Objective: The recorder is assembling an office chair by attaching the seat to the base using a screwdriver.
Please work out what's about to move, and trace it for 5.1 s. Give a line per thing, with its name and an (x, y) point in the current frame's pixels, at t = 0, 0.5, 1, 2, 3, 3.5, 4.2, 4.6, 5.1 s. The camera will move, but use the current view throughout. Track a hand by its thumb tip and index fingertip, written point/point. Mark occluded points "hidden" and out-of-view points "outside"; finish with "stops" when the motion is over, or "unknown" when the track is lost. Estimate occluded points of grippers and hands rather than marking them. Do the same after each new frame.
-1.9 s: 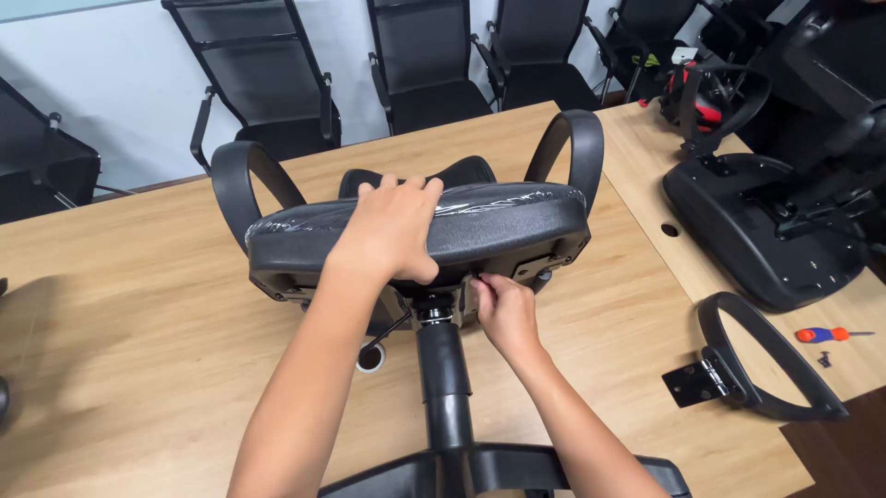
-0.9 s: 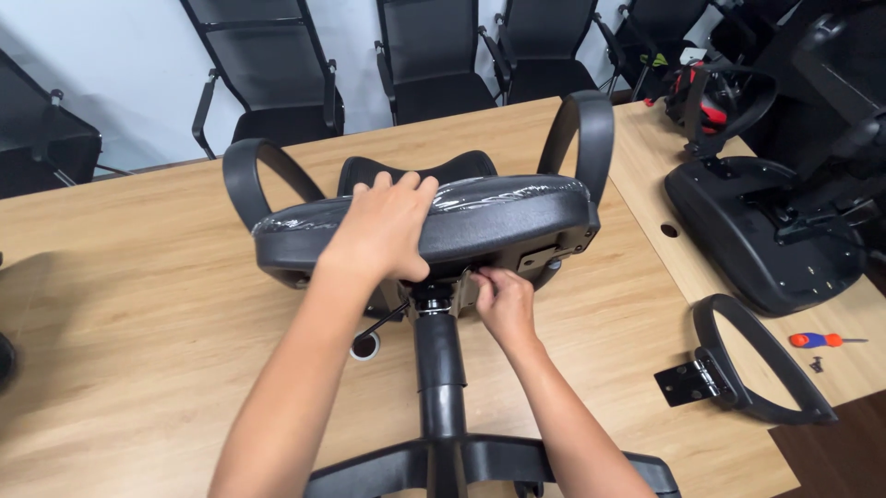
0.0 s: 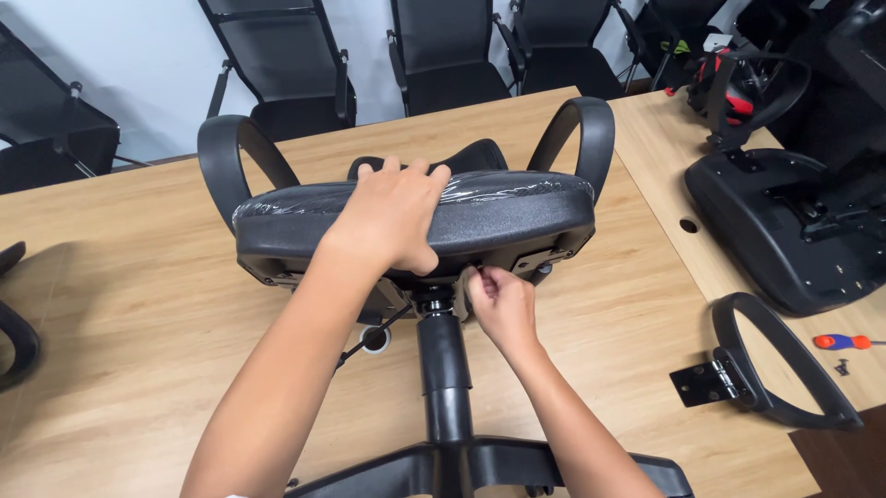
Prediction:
left hand: (414, 259)/(432, 186) (413, 261)/(432, 186) (417, 263)/(434, 188) (413, 264)/(430, 193) (413, 266)/(431, 194) (413, 266)/(431, 195) (419, 272)/(427, 197) (417, 264)/(422, 198) (415, 267)/(412, 186)
right hand: (471, 269)/(478, 281) (475, 276)/(485, 273) (464, 275)/(481, 283) (472, 267)/(479, 279) (476, 266)/(491, 271) (477, 276)/(489, 274) (484, 271)/(500, 270) stops

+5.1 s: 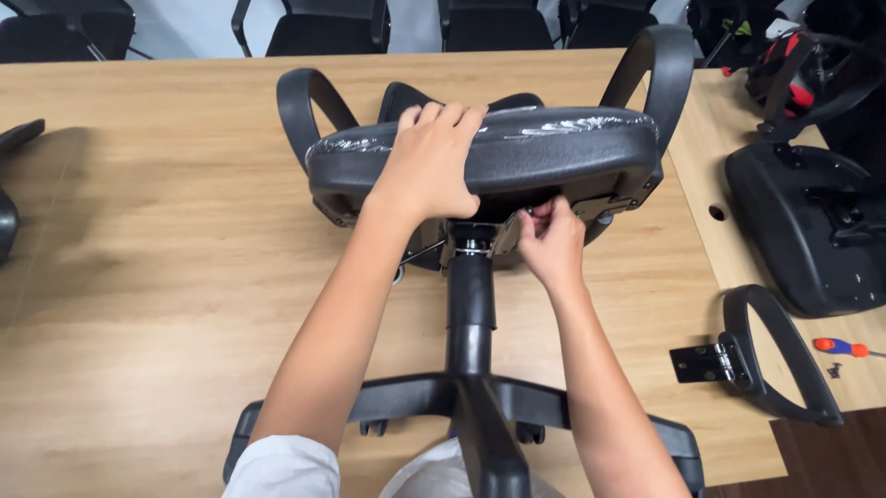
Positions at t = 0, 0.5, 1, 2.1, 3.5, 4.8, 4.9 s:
black chair seat with armrests and backrest: (482, 169) (469, 166) (465, 154) (471, 171) (466, 160) (455, 185) (455, 185)
small black screw: (530, 212) (516, 218) (519, 212) (523, 221) (521, 230) (498, 252) (498, 252)
left hand: (465, 195)/(481, 110) (440, 186)/(482, 109) (451, 136)/(477, 70) (426, 212)/(435, 171) (365, 189)/(332, 183) (344, 266)/(345, 255) (355, 288)/(358, 280)
right hand: (523, 211)/(539, 216) (518, 218)/(533, 219) (516, 217)/(530, 221) (517, 216)/(527, 209) (517, 225)/(529, 212) (516, 229)/(530, 201) (524, 243)/(536, 220)

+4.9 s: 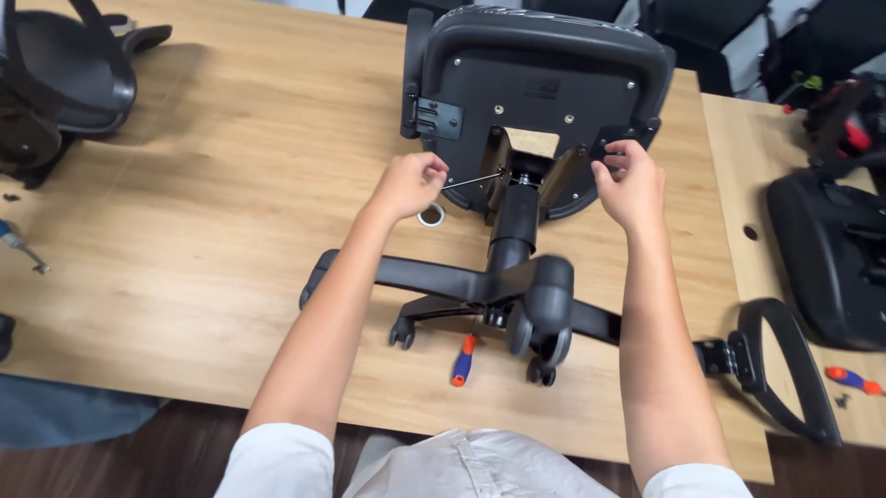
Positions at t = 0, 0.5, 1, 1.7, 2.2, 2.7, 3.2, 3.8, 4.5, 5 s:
black chair seat with armrests and backrest: (540, 102) (540, 102) (540, 102) (540, 102) (540, 102) (540, 102) (531, 112) (534, 129) (519, 140) (530, 129)
black wheeled chair base with gas lift: (503, 290) (523, 307) (520, 305) (511, 311) stops
orange and blue screwdriver: (464, 357) (464, 357) (485, 346) (490, 407) (812, 495) (723, 226) (650, 165) (642, 177) (636, 185) (635, 188)
left hand: (442, 176)/(445, 173) (428, 272)/(429, 260) (407, 297)/(409, 284) (443, 303)/(446, 297) (472, 247)/(474, 244) (416, 140)/(433, 152) (378, 135)/(388, 164) (386, 123)/(421, 145) (384, 130)/(363, 154) (530, 110)/(544, 63)
right hand: (596, 165)/(611, 147) (632, 332)/(623, 365) (472, 359)/(495, 354) (502, 429)/(507, 434) outside/(770, 450) (708, 198)/(701, 225) (645, 146)/(645, 145) (642, 157)/(656, 157) (633, 168)/(637, 166) (627, 172)/(623, 182)

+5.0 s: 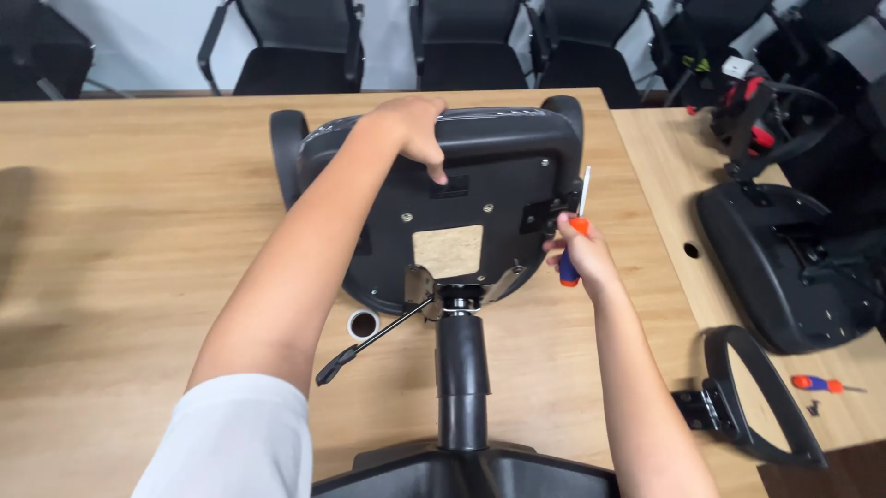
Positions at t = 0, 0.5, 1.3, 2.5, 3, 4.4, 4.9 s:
black chair seat with armrests and backrest: (443, 194) (440, 195) (449, 195) (451, 188) (462, 188) (463, 199) (459, 199)
orange and blue screwdriver: (576, 231) (580, 264) (522, 326) stops
small black screw: (516, 267) (516, 267) (516, 267) (529, 249) (528, 252) (527, 256) (522, 257)
left hand: (435, 181)/(439, 116) (421, 170)/(427, 128) (433, 193)/(446, 138) (441, 159)/(467, 115) (446, 167)/(480, 113) (460, 226)/(500, 151) (455, 222)/(496, 154)
right hand: (563, 215)/(561, 222) (561, 245)/(546, 255) (513, 328)/(511, 319) stops

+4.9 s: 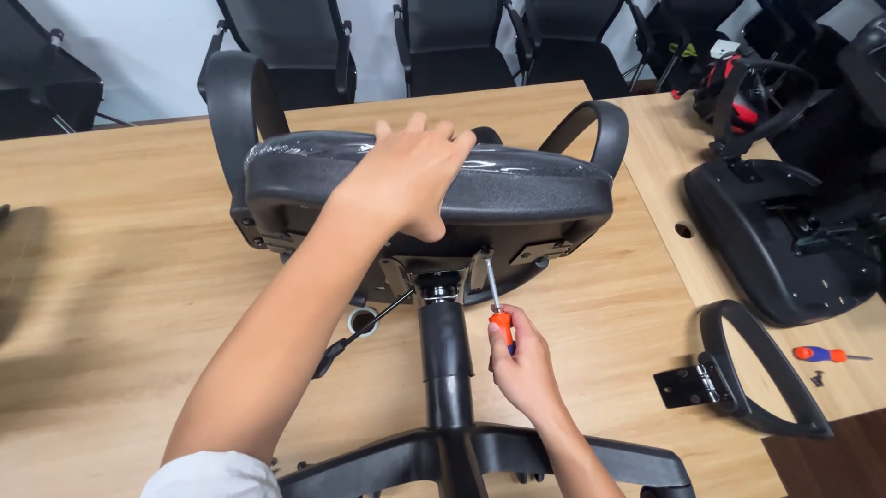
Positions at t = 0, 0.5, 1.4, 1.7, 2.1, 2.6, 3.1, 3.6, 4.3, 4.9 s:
left hand: (419, 224)/(455, 154) (420, 220)/(458, 153) (422, 234)/(457, 159) (421, 230)/(456, 164) (421, 232)/(456, 162) (420, 232)/(456, 168) (423, 237)/(458, 168) (423, 237)/(458, 170) (426, 242)/(458, 169) (417, 239)/(447, 167)
right hand: (492, 324)/(491, 313) (490, 327)/(488, 315) (496, 326)/(493, 319) (492, 337)/(501, 320) (504, 327)/(486, 325) (505, 331)/(491, 328) (502, 334)/(498, 326) (499, 331)/(507, 329) (505, 325)/(488, 326) (512, 318)/(485, 320)

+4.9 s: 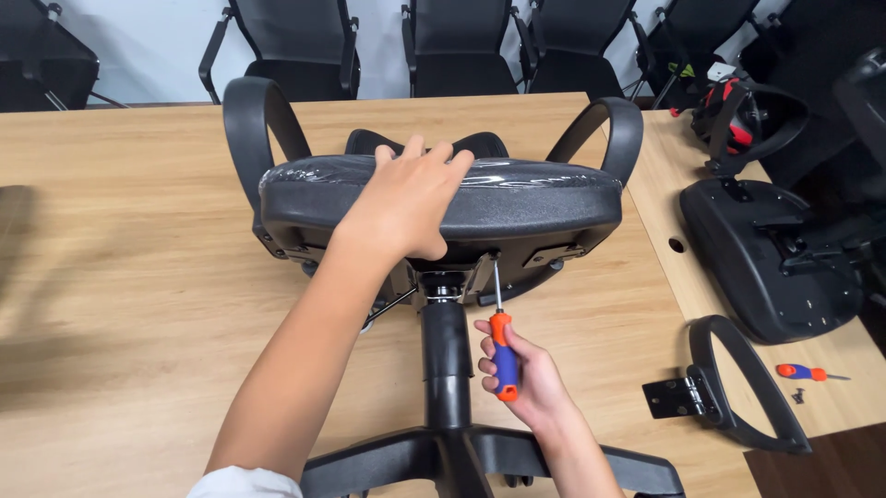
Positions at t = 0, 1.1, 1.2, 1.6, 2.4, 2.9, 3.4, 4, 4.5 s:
black chair seat with armrests and backrest: (440, 214) (442, 216) (441, 213) (436, 220) (424, 241) (398, 237) (417, 264) (445, 280) (445, 288)
orange and blue screwdriver: (501, 331) (518, 352) (557, 342) (505, 228) (496, 226) (506, 214) (494, 256) (498, 290) (470, 291)
small black screw: hidden hidden hidden hidden hidden (223, 497) hidden hidden (159, 470)
left hand: (421, 242)/(455, 173) (420, 248)/(460, 177) (423, 244)/(461, 175) (427, 250)/(461, 169) (326, 274)/(328, 206) (211, 429)/(227, 415) (288, 465)/(285, 444) (273, 458)/(278, 443) (181, 452)/(168, 438)
right hand: (509, 324)/(481, 324) (504, 352)/(506, 366) (523, 319)/(540, 334) (468, 261)/(500, 165) (470, 265)/(476, 179) (480, 250)/(494, 163) (463, 289)/(460, 211) (475, 323)/(473, 249) (450, 323)/(440, 250)

